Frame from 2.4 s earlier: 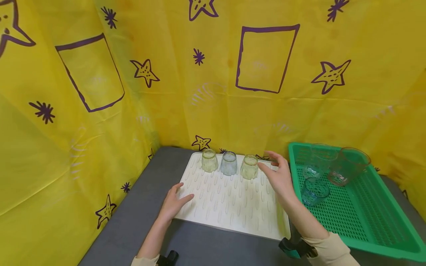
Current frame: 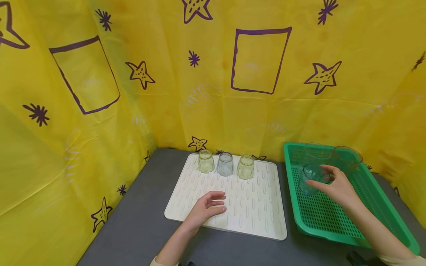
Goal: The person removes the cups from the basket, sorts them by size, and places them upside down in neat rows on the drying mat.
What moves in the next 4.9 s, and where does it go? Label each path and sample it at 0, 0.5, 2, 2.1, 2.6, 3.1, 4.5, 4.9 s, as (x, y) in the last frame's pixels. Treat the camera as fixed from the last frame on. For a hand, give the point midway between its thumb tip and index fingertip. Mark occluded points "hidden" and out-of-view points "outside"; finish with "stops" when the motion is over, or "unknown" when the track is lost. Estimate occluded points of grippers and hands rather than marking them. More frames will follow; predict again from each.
small blue glass: (313, 179) (288, 184) (243, 199) (244, 200) (247, 207) (245, 211) (243, 197) (254, 184)
left hand: (223, 202) (231, 201) (237, 199) (238, 200) (232, 202) (234, 208) (217, 197) (189, 186)
right hand: (314, 175) (287, 179) (244, 204) (243, 204) (244, 210) (242, 215) (248, 194) (257, 181)

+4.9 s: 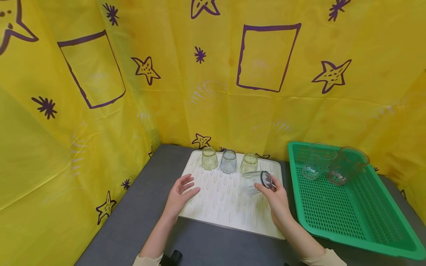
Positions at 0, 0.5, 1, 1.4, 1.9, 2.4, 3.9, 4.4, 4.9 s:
small blue glass: (257, 183) (269, 173) stops
tall pink glass: (347, 166) (347, 166) (347, 166) (347, 166) (347, 166) (347, 166) (347, 166) (347, 167) (356, 169)
left hand: (192, 183) (177, 184) (181, 189) (181, 190) (181, 191) (182, 191) stops
right hand: (261, 180) (269, 170) (271, 166) (270, 165) (271, 166) (271, 164) (360, 157) (358, 160) (370, 159)

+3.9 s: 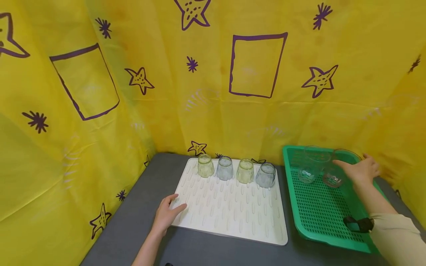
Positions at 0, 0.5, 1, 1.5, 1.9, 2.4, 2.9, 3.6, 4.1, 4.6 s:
tall pink glass: (341, 168) (340, 168) (349, 171) (348, 170) (316, 172) (279, 192) (253, 208) (247, 211) (241, 203) (246, 206)
left hand: (178, 202) (178, 202) (178, 203) (178, 202) (178, 202) (194, 197) (240, 209) (242, 208) (232, 199) (228, 201)
right hand: (353, 159) (351, 161) (362, 160) (363, 160) (334, 161) (288, 177) (254, 196) (248, 201) (248, 211) (249, 214)

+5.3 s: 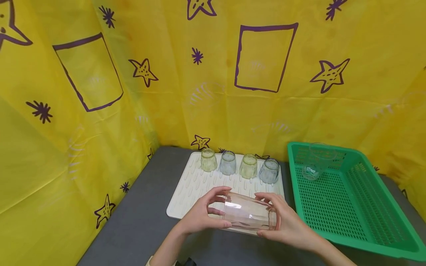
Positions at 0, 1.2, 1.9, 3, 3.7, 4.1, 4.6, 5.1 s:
tall pink glass: (248, 212) (237, 200) (220, 187) (205, 183) stops
left hand: (228, 207) (217, 198) (178, 183) (176, 188) stops
right hand: (254, 216) (256, 198) (229, 180) (200, 175) (200, 175) (212, 174) (272, 160) (327, 147)

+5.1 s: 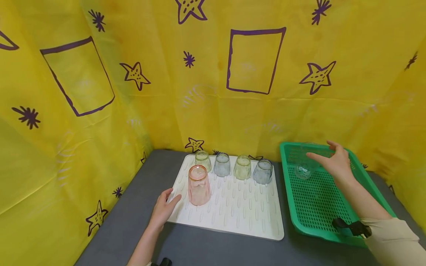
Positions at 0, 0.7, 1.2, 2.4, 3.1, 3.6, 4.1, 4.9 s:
tall clear glass: (309, 162) (309, 162) (311, 162) (305, 162) (269, 183) (250, 195) (242, 205) (240, 201)
left hand: (172, 194) (172, 195) (171, 195) (169, 187) (212, 190) (229, 198) (238, 201) (226, 195)
right hand: (318, 147) (317, 151) (315, 153) (313, 150) (273, 171) (251, 187) (241, 198) (243, 207)

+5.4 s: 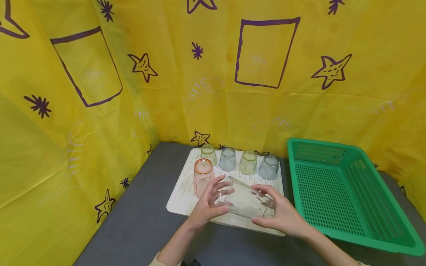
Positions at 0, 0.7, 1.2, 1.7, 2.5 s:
tall clear glass: (247, 200) (247, 206) (243, 200) (246, 194) (242, 188)
left hand: (227, 192) (227, 199) (222, 195) (207, 187) (178, 185)
right hand: (250, 205) (252, 207) (256, 201) (257, 193) (242, 181)

